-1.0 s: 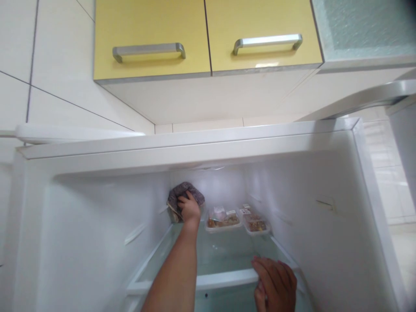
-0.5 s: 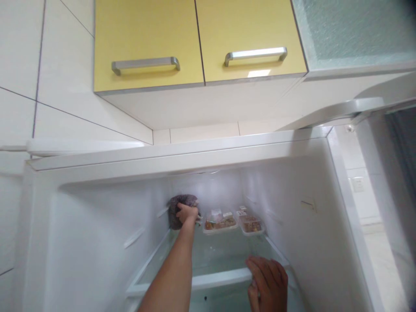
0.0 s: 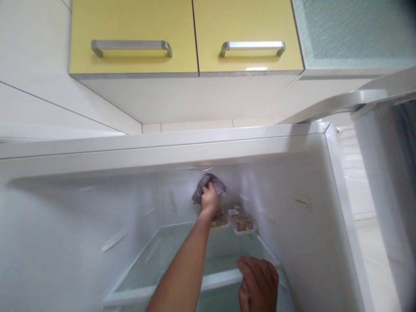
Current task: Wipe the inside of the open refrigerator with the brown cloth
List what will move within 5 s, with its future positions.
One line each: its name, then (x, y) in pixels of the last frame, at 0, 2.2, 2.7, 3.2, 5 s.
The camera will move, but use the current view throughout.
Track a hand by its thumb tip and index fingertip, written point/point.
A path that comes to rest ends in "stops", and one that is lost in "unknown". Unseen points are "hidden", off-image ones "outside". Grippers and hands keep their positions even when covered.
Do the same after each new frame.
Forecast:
brown patterned cloth: (209, 188) (253, 192) (242, 186) (247, 181) (243, 192)
left hand: (217, 197)/(211, 184) (144, 296)/(151, 277) unknown
right hand: (247, 283)/(237, 265) (241, 200)/(235, 192) (229, 192)/(227, 189) (239, 184)/(234, 178) (230, 200)/(232, 196)

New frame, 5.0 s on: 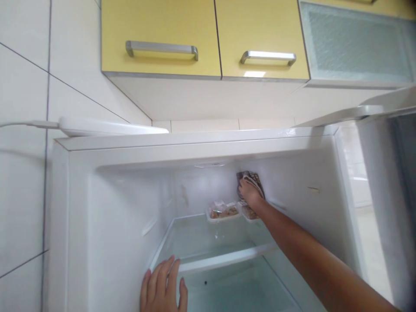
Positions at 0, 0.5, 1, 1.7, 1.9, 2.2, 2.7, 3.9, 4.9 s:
brown patterned cloth: (250, 185) (272, 194) (274, 199) (279, 208) (276, 208) (290, 210) (274, 180) (258, 192) (271, 199)
left hand: (178, 281)/(180, 263) (175, 284)/(179, 263) (175, 286)/(179, 261) (176, 286)/(180, 262) (176, 287)/(180, 262) (175, 288)/(180, 263) stops
right hand: (239, 193)/(240, 190) (263, 200)/(256, 196) unknown

